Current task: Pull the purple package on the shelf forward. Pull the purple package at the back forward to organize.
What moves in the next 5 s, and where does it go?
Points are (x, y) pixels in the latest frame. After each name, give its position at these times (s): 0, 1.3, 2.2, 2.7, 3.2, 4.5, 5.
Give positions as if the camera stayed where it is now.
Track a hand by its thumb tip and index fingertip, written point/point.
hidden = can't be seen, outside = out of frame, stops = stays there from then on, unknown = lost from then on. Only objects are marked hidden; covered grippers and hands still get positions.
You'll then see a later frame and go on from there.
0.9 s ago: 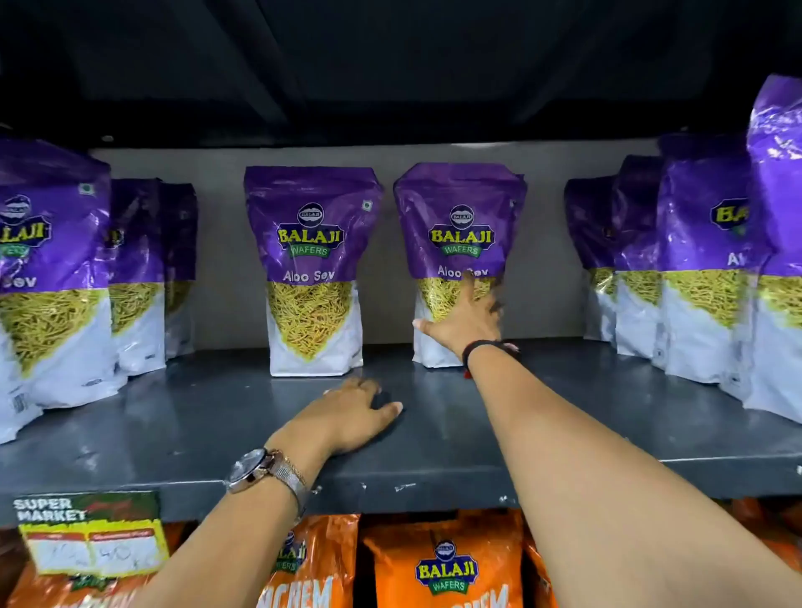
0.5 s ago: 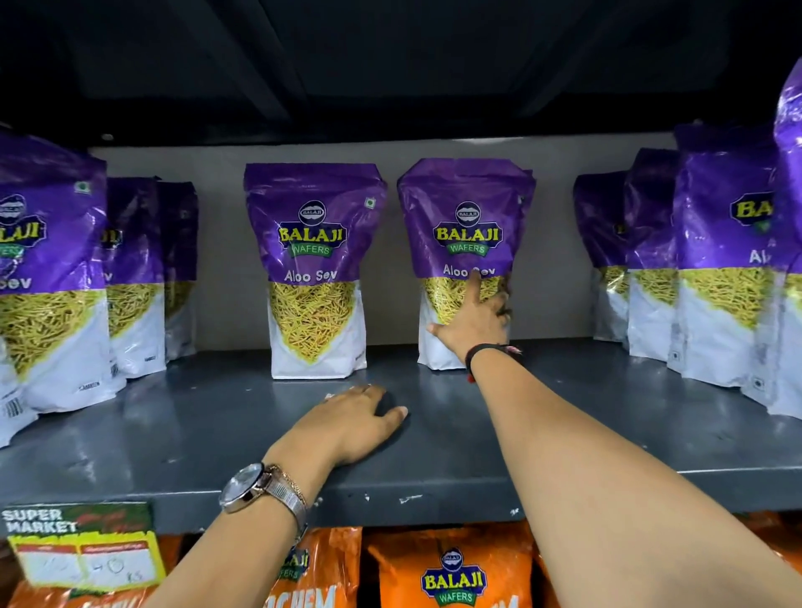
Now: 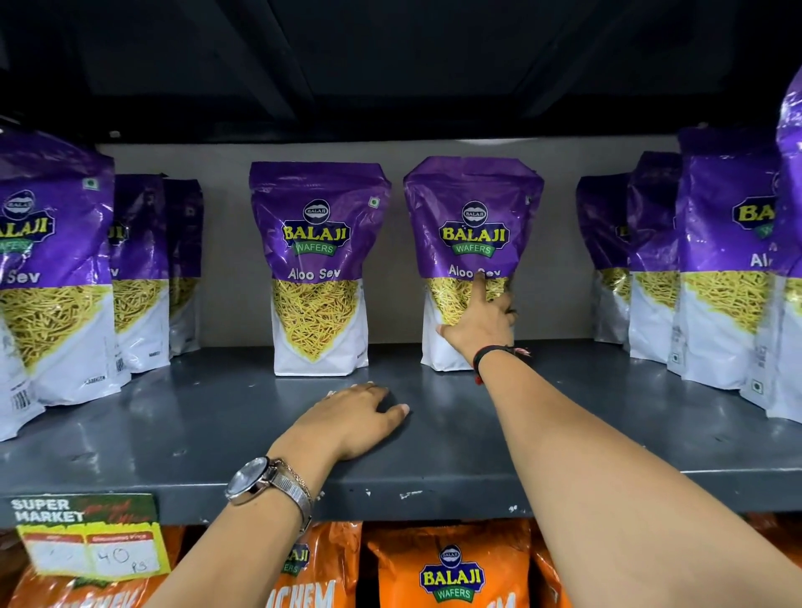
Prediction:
purple Balaji Aloo Sev package: (472, 262) (514, 263) (542, 264) stops
purple Balaji Aloo Sev package: (320, 267) (320, 267) (320, 267) (320, 267) (303, 266) (313, 267) (301, 269)
left hand: (410, 401)/(394, 384) (410, 404)/(390, 386) (409, 403)/(395, 392) (370, 410)/(356, 405) (209, 409)/(205, 405) (209, 409)/(210, 399) (208, 409)/(208, 392)
right hand: (441, 323)/(480, 272) (466, 353)/(531, 272) (479, 371)/(560, 275) (396, 323)/(448, 249) (255, 310)/(312, 251) (267, 328)/(321, 254) (250, 341)/(312, 252)

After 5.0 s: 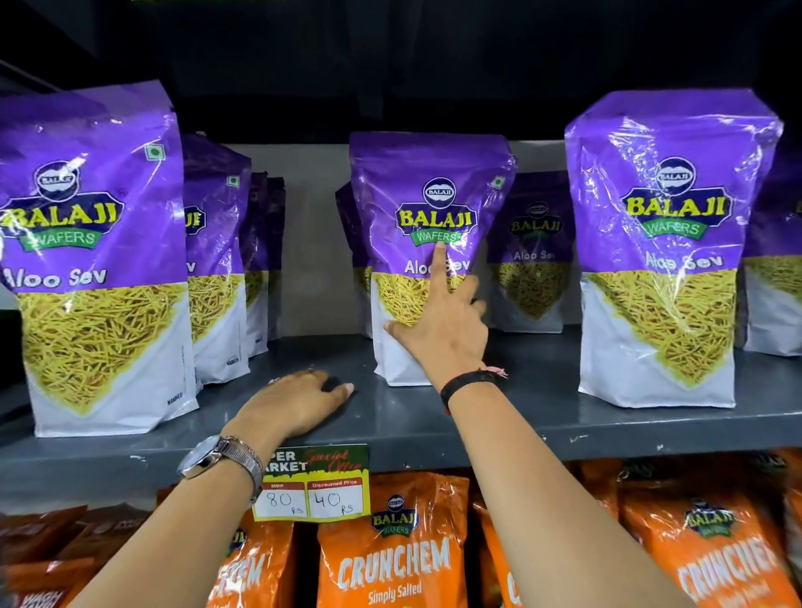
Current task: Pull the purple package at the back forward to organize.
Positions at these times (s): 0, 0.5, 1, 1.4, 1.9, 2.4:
purple Balaji Aloo Sev package: (432, 257) (445, 257) (451, 257) stops
right hand: (388, 321)/(444, 241) (395, 330)/(459, 241) (394, 339)/(465, 239) (395, 342)/(473, 235) (386, 364)/(464, 251) (394, 358)/(455, 263)

